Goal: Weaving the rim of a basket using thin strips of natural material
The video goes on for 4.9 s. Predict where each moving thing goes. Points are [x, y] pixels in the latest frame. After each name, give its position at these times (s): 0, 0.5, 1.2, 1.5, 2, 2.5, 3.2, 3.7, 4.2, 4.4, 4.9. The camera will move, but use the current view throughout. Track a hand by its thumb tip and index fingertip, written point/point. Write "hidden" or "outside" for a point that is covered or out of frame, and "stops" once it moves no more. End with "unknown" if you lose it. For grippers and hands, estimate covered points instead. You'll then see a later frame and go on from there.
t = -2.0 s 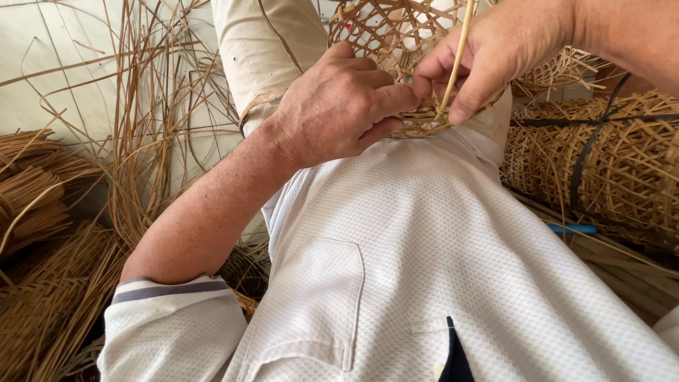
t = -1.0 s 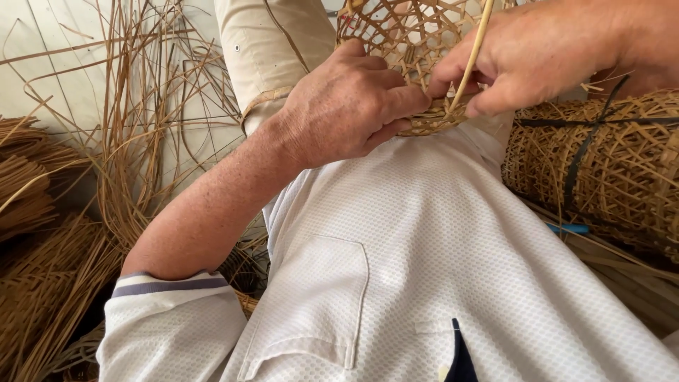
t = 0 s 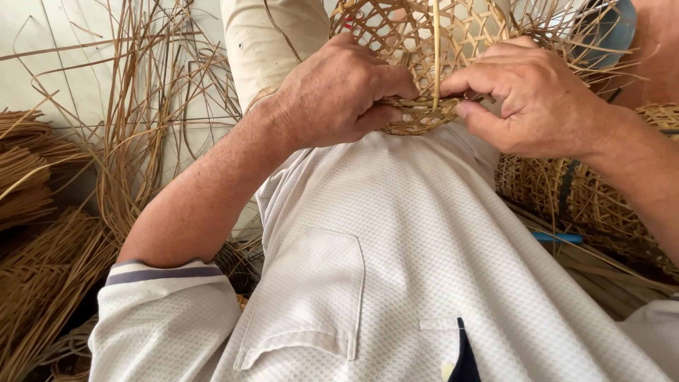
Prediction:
open-weave rattan basket: [420, 53] [422, 53] [429, 49] [435, 54] [432, 61] [431, 64] [432, 53] [439, 53] [444, 57] [441, 55] [432, 49]
thin pale binding strip: [436, 51] [436, 51] [436, 51] [436, 51] [436, 51] [436, 51] [436, 51] [450, 57] [437, 50] [439, 44] [448, 13]
long flat brown rim strip: [262, 93] [259, 92] [255, 88] [244, 111] [225, 115] [228, 141] [274, 79] [256, 87] stops
left hand: [394, 115]/[403, 98] [396, 118]/[406, 96] [402, 99]/[429, 75] [376, 99]/[391, 88] [373, 93]/[380, 84] [386, 101]/[384, 94] [418, 132]/[432, 94] [457, 81]/[419, 89] [439, 61]/[421, 65] [437, 56]/[417, 60] [435, 42]/[422, 44]
right hand: [467, 107]/[453, 95] [462, 105]/[463, 100] [443, 122]/[464, 110] [450, 122]/[469, 115] [454, 121]/[472, 116] [451, 127]/[471, 121] [437, 129]/[464, 118] [431, 130]/[438, 120] [423, 123]/[443, 94] [424, 121]/[433, 107] [426, 120]/[437, 115]

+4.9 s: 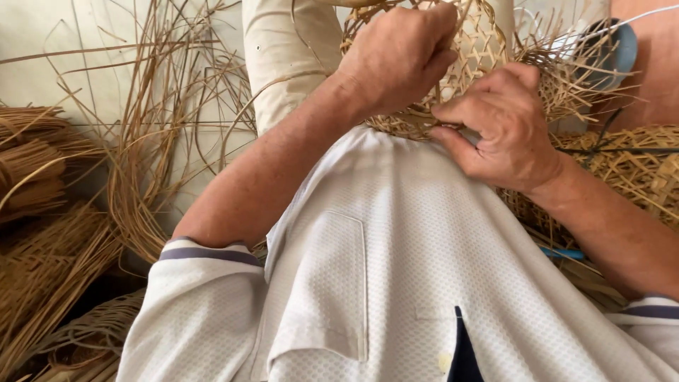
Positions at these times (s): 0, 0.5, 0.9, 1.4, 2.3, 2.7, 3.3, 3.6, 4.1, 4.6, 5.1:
thin pale binding strip: [458, 28] [449, 58] [457, 29] [482, 40] [458, 25] [454, 23] [447, 21] [446, 18] [447, 15] [449, 3] outside
left hand: [443, 55]/[431, 56] [463, 37]/[449, 36] [461, 46]/[443, 49] [486, 59]/[460, 55] [457, 44]/[441, 42] [454, 44]/[442, 43] [448, 42]/[439, 40] [452, 34]/[438, 36] [449, 38]/[441, 29] [449, 40]/[436, 26] [445, 37]/[436, 22]
right hand: [431, 128]/[443, 124] [438, 113]/[435, 118] [477, 106]/[457, 97] [472, 123]/[452, 118] [479, 114]/[477, 114] [496, 106]/[479, 114] [492, 98]/[474, 107] [493, 103]/[483, 108] [485, 98]/[475, 108] [494, 92]/[452, 100] [494, 95]/[477, 105]

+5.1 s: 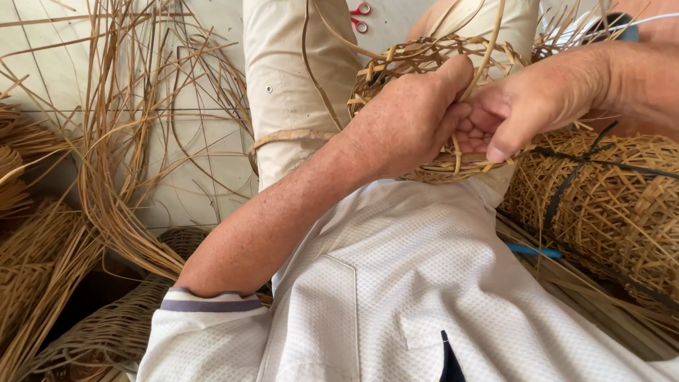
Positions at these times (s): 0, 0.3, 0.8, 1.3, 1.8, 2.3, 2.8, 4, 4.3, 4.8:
thin pale binding strip: [483, 66] [481, 62] [480, 75] [477, 81] [479, 78] [466, 84] [466, 90] [476, 94] [484, 95] [465, 91]
left hand: [457, 112]/[450, 99] [455, 114]/[447, 94] [458, 125]/[448, 105] [458, 124]/[449, 108] [455, 129]/[447, 111] [455, 116]/[446, 107] [454, 123]/[444, 111] [459, 130]/[450, 113] [463, 135]/[454, 118] [460, 117]/[449, 113]
right hand: [499, 156]/[481, 161] [500, 162]/[469, 166] [504, 180]/[492, 180] [508, 178]/[473, 169] [521, 165]/[475, 173] [500, 173]/[486, 158] [505, 178]/[511, 169] [511, 168]/[513, 182] [497, 162]/[483, 167] [526, 151]/[499, 138]

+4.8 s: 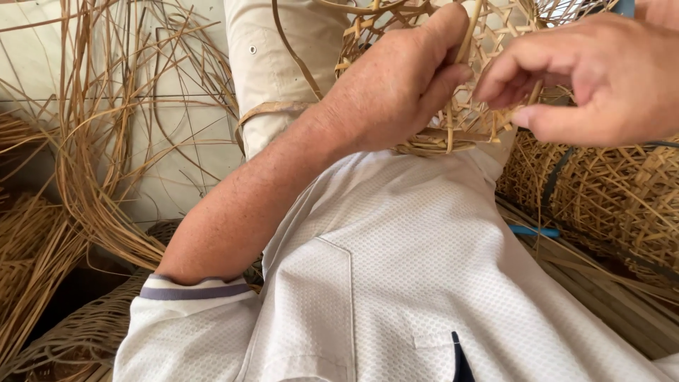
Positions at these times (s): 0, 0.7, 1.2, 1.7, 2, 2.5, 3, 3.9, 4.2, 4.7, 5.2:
open-weave rattan basket: [443, 66] [461, 72] [451, 71] [447, 69] [445, 62] [458, 65] [449, 75] [449, 60] [454, 69] stops
thin pale binding strip: [466, 42] [467, 48] [459, 49] [452, 49] [465, 42] [467, 48] [447, 45] [451, 58] [450, 26] [481, 60] [481, 60]
long flat brown rim strip: [267, 107] [267, 107] [267, 107] [267, 107] [267, 107] [267, 107] [267, 107] [267, 107] [267, 107] [281, 118] [277, 106]
left hand: [461, 73]/[450, 66] [463, 75]/[448, 71] [460, 70]/[447, 70] [452, 71]/[442, 64] [457, 69]/[450, 66] [456, 70]/[449, 68] [448, 55]/[436, 64] [450, 49]/[440, 54] [451, 43]/[438, 47] [442, 146]/[440, 88] [453, 139]/[443, 122]
right hand: [529, 112]/[501, 100] [490, 137]/[493, 130] [503, 143]/[497, 126] [495, 113]/[489, 114] [493, 122]/[488, 123] [450, 141]/[465, 135] [435, 141]/[464, 119] [452, 132]/[470, 112] [454, 122]/[445, 100] [464, 121]/[453, 105] [461, 159]/[458, 107]

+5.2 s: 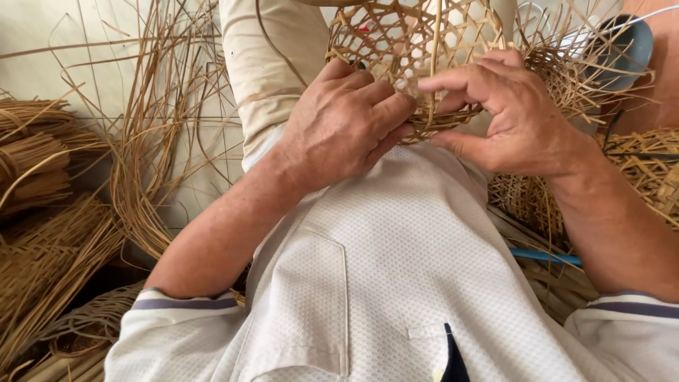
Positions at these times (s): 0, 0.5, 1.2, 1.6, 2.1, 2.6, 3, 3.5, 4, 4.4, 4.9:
open-weave rattan basket: [416, 58] [412, 57] [410, 63] [419, 68] [417, 77] [422, 73] [422, 69] [416, 66] [418, 74] stops
thin pale binding strip: [435, 48] [435, 48] [425, 42] [455, 82] [444, 86] [447, 79] [442, 77] [471, 62] stops
long flat brown rim strip: [265, 98] [249, 96] [247, 102] hidden hidden hidden hidden [205, 175] [248, 117] [279, 74] [180, 50]
left hand: [414, 122]/[404, 106] [414, 119]/[406, 107] [401, 119]/[419, 65] [490, 54]/[462, 58] [478, 38]/[454, 51] [461, 30]/[440, 53] [460, 33]/[444, 47] [325, 122]/[343, 97] [355, 80]/[357, 73] [302, 80]/[301, 69] [393, 120]/[380, 90]
right hand: [433, 148]/[422, 95] [428, 123]/[424, 99] [418, 123]/[425, 113] [422, 129]/[431, 116] [426, 130]/[434, 111] [432, 133]/[419, 122] [424, 137]/[417, 126] [422, 134]/[420, 122] [422, 135]/[421, 120] [420, 139]/[417, 125] [417, 153]/[425, 146]

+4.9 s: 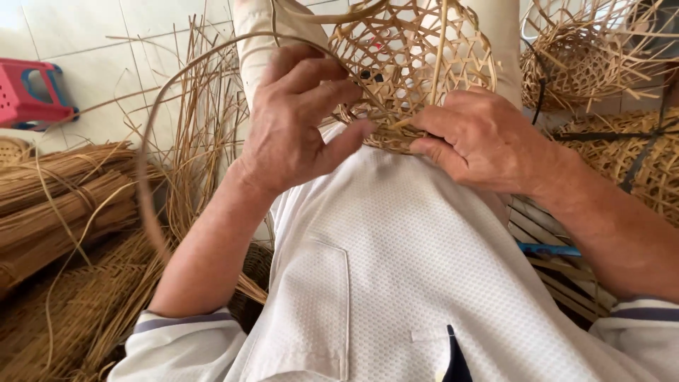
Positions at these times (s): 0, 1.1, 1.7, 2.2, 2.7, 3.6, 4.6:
open-weave rattan basket: [414, 70] [422, 69] [424, 69] [424, 69] [426, 72] [439, 75] [421, 63]
long flat brown rim strip: [175, 76] [139, 54] [411, 75] [414, 75] [129, 59] [83, 54] [106, 59]
left hand: [376, 117]/[364, 89] [401, 104]/[383, 69] [403, 95]/[403, 61] [393, 85]/[408, 61] [397, 95]/[398, 98] [400, 109]/[407, 102] [410, 91]/[396, 101]
right hand: [418, 146]/[425, 138] [423, 139]/[440, 135] [427, 143]/[449, 139] [423, 144]/[446, 141] [425, 147]/[449, 142] [431, 133]/[454, 141] [429, 124]/[453, 133]

